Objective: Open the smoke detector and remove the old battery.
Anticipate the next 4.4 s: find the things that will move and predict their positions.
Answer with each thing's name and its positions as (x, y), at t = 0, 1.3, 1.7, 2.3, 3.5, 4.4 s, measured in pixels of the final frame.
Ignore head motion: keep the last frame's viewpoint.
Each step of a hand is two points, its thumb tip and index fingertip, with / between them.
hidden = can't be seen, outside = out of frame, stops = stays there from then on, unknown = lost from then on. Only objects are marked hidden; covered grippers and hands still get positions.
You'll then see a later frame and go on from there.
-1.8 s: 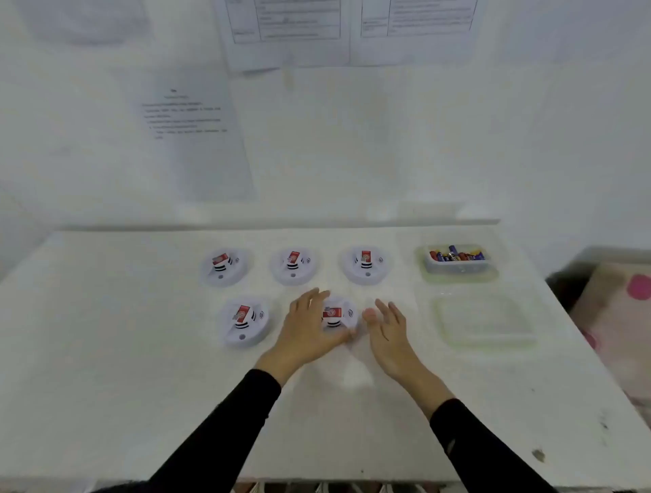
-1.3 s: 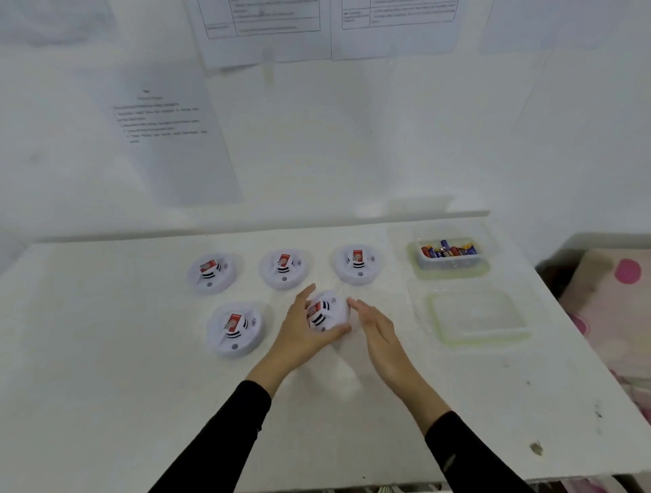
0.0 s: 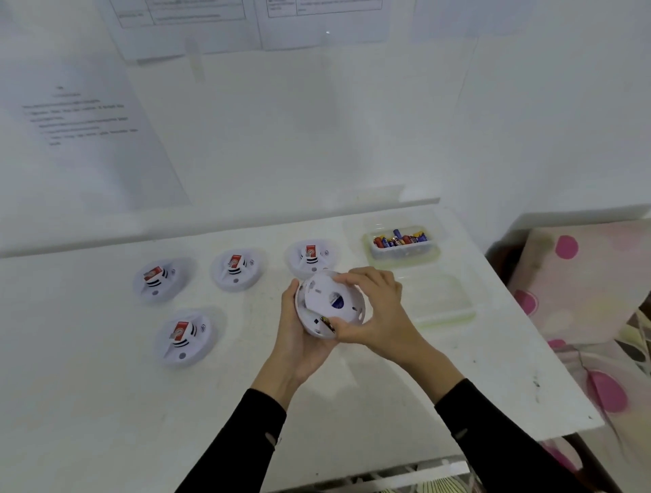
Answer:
round white smoke detector: (329, 305) (372, 261) (374, 262) (358, 264) (361, 260) (309, 294)
white plastic cover plate: (334, 299) (364, 357) (364, 357) (364, 357) (364, 357) (347, 363)
black AA battery: hidden (385, 271) (389, 272) (407, 307) stops
blue and yellow AA battery: hidden (378, 266) (381, 267) (364, 268) (372, 261) (429, 296)
left hand: (298, 280)/(335, 282) (348, 243)/(369, 236) (348, 246)/(374, 239) (335, 252)/(355, 244) (334, 249)/(364, 244) (286, 279)/(303, 277)
right hand: (330, 323)/(332, 279) (407, 262)/(394, 260) (393, 260)/(398, 261) (414, 278)/(408, 276) (381, 283)/(363, 269) (359, 371)/(348, 368)

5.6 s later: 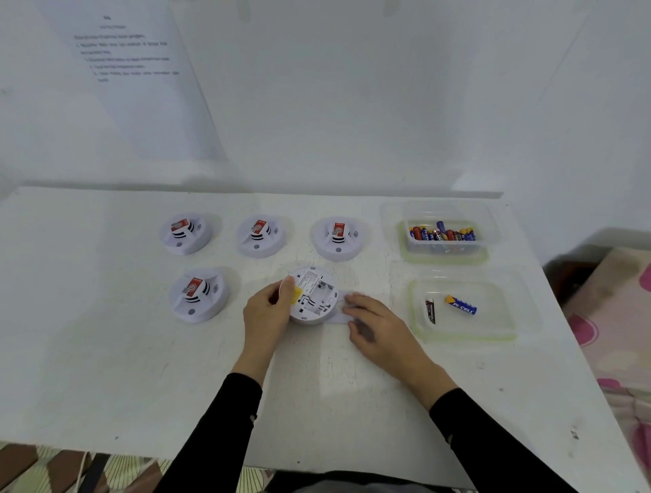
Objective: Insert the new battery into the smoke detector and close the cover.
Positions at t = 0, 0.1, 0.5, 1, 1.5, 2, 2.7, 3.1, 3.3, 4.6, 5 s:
round white smoke detector: (198, 295) (198, 295) (198, 295) (200, 289) (282, 271) (366, 278) (381, 288) (343, 256) (322, 247) (400, 238) (412, 248)
white plastic cover plate: hidden hidden hidden hidden (267, 264) (371, 275) (396, 287) (383, 324) (374, 358) (381, 355) (381, 355)
blue and yellow AA battery: hidden hidden hidden hidden hidden hidden hidden (364, 262) (345, 247) (429, 243) (438, 254)
blue and yellow AA battery: hidden hidden hidden hidden hidden hidden hidden (355, 259) (335, 246) (420, 240) (429, 250)
left hand: (289, 277)/(301, 286) (290, 278)/(301, 289) (236, 284)/(232, 266) (208, 301)/(184, 275) (250, 235)/(290, 229) (344, 242)/(385, 235) (365, 251)/(411, 262) (325, 234)/(358, 230) (303, 227)/(334, 217) (387, 203)/(418, 201) (404, 212)/(430, 212)
right hand: (352, 322)/(344, 308) (351, 323)/(343, 308) (284, 298)/(269, 283) (224, 296)/(221, 260) (260, 274)/(281, 237) (354, 290)/(382, 250) (390, 314)/(388, 259) (375, 349)/(380, 296) (369, 379)/(367, 337) (465, 237)/(444, 230) (463, 235)/(447, 236)

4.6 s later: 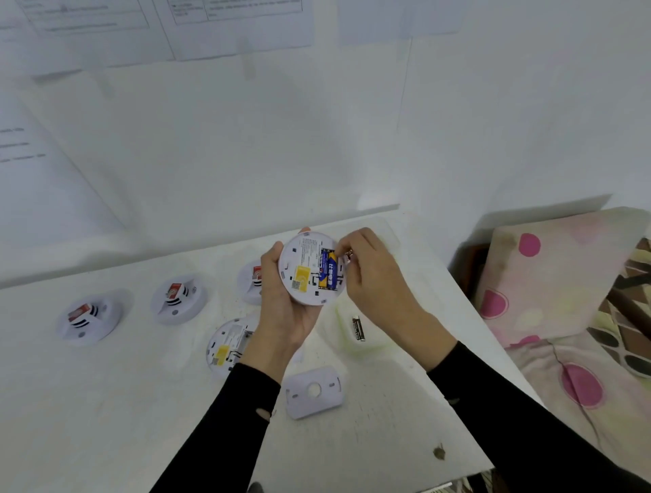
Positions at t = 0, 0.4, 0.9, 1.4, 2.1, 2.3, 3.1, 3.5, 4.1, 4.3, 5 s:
round white smoke detector: (311, 268) (324, 275) (310, 283) (313, 280) (308, 281) (312, 282) (254, 301) (150, 332) (59, 392) (67, 394) (64, 397)
white plastic cover plate: (313, 391) (313, 391) (313, 391) (313, 391) (313, 391) (313, 391) (309, 396) (235, 422) (126, 387) (125, 388) (120, 391)
blue and yellow AA battery: (333, 269) (343, 277) (376, 302) (372, 309) (366, 320) stops
blue and yellow AA battery: (324, 268) (335, 275) (320, 282) (324, 278) (322, 280) (351, 263) (379, 324) stops
left hand: (284, 243)/(313, 234) (301, 248)/(326, 241) (282, 261)/(310, 250) (286, 259)/(316, 247) (283, 263)/(319, 258) (287, 262)/(320, 255) (229, 288)/(259, 269) (121, 317)/(152, 295) (25, 386)/(49, 381) (35, 386)/(57, 386) (19, 377)/(30, 381)
right hand: (357, 258)/(339, 255) (358, 255)/(346, 259) (371, 284)/(371, 281) (331, 292)/(323, 262) (341, 300)/(317, 287) (368, 267)/(356, 255) (315, 414)/(306, 388) (242, 442)/(237, 415) (113, 406)/(110, 384) (116, 408)/(116, 374) (110, 390)/(117, 364)

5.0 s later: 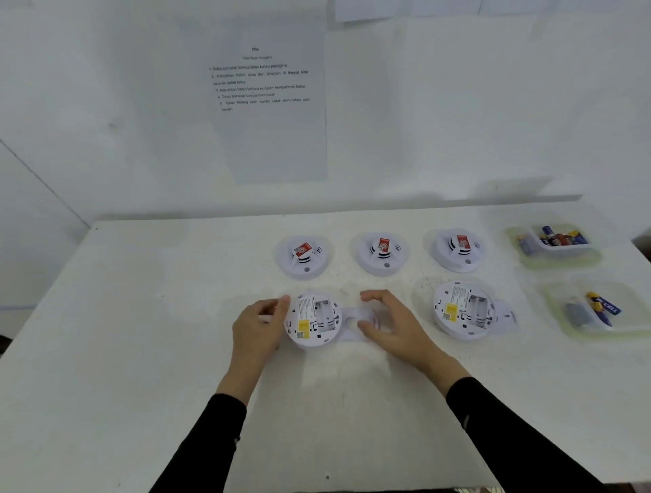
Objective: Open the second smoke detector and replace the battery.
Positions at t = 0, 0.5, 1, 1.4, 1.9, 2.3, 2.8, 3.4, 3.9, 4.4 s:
round white smoke detector: (304, 256) (305, 254) (434, 254) (529, 259) (572, 266) (514, 260) (544, 259) (563, 257) (556, 258) (568, 257)
white plastic cover plate: hidden hidden (449, 249) (572, 254) (632, 266) (593, 360) (594, 372) stops
black AA battery: hidden hidden hidden hidden hidden (535, 269) (567, 269) (600, 269) (630, 315) hidden
black AA battery: hidden hidden hidden hidden hidden (527, 265) (558, 265) (575, 264) (567, 263) (599, 260)
left hand: (284, 295)/(283, 300) (325, 269)/(287, 234) (420, 231)/(451, 235) (509, 225)/(547, 235) (547, 237)/(592, 243) (507, 245)/(521, 239) (535, 241)/(552, 229) (544, 234)/(567, 225) (537, 239)/(562, 229) (551, 236)/(572, 224)
right hand: (359, 322)/(360, 300) (349, 236)/(335, 239) (438, 263)/(449, 228) (551, 276)/(553, 228) (609, 290)/(602, 237) (593, 388)/(567, 334) (619, 285)/(603, 275) (608, 254)/(616, 258) (616, 304)/(611, 300) (604, 276)/(610, 235)

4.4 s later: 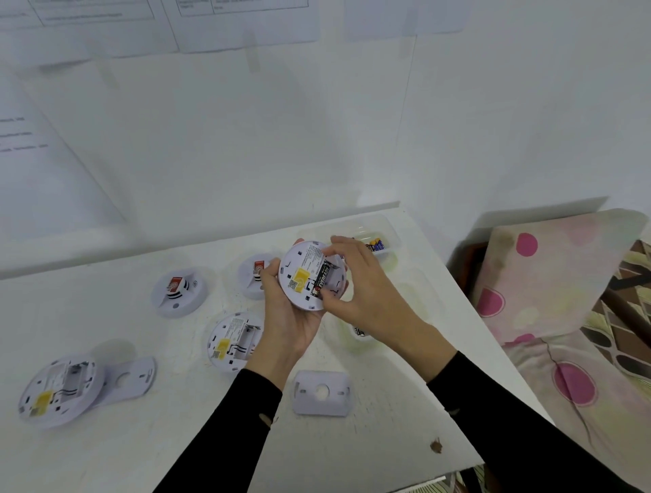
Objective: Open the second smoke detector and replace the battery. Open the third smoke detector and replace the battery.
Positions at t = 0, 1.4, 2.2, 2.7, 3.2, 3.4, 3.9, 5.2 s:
round white smoke detector: (311, 275) (296, 275) (218, 297) outside (47, 306) (65, 305) (64, 313) (56, 315)
white plastic cover plate: (322, 392) (322, 392) (280, 414) (82, 316) (96, 308) (104, 306) (109, 302) (112, 305)
black AA battery: (321, 278) hidden (390, 319) stops
left hand: (283, 259)/(310, 243) (273, 263)/(305, 253) (191, 285)/(226, 274) outside (23, 309)/(40, 313) (41, 316)/(54, 320) (50, 324)/(55, 330) (193, 288)/(170, 259)
right hand: (323, 293)/(323, 252) (362, 293)/(366, 300) (295, 439)/(283, 412) (87, 335)/(92, 302) (92, 322)/(96, 297) (105, 320)/(107, 294) (109, 313)/(111, 288) (194, 268)/(187, 256)

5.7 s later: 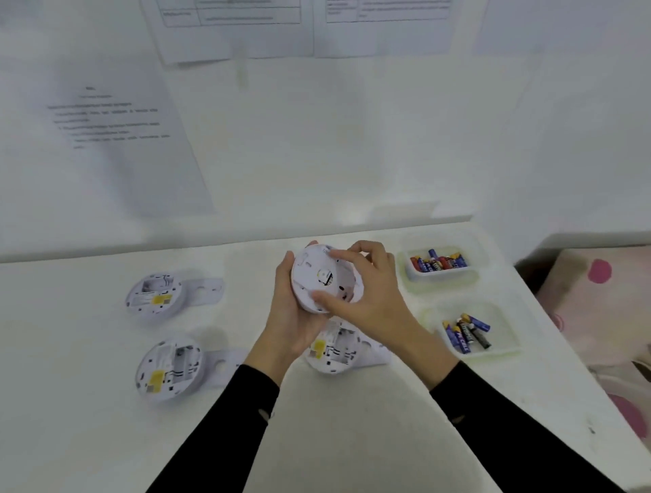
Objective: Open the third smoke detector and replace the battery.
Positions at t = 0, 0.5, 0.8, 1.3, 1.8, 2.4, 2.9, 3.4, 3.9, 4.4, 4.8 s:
round white smoke detector: (323, 278) (376, 291) (366, 289) (371, 301) (397, 304) (410, 297) (405, 300) (406, 294) (408, 293) (404, 287) (395, 290)
white plastic cover plate: (327, 276) (388, 293) (417, 303) (419, 413) stops
black AA battery: hidden hidden hidden (390, 309) (414, 314) (431, 308) (454, 299) hidden hidden hidden hidden
black AA battery: hidden hidden hidden (381, 306) (407, 311) (421, 303) (414, 304) (427, 301) (431, 301) (428, 296) (483, 300)
left hand: (297, 251)/(331, 249) (351, 266)/(384, 263) (344, 268)/(373, 263) (350, 282)/(377, 273) (380, 280)/(395, 271) (387, 273)/(409, 265) (382, 278)/(402, 270) (385, 273)/(403, 262) (388, 272)/(403, 262) (379, 272)/(409, 268) (376, 274)/(398, 265)
right hand: (314, 295)/(329, 253) (388, 320)/(383, 266) (419, 335)/(412, 279) (417, 418)/(409, 383) (434, 305)/(421, 303) (449, 299)/(442, 296) (459, 283)/(466, 284) (434, 316)/(436, 298) (427, 316)/(443, 284) (440, 317)/(424, 304) (501, 296)/(495, 284)

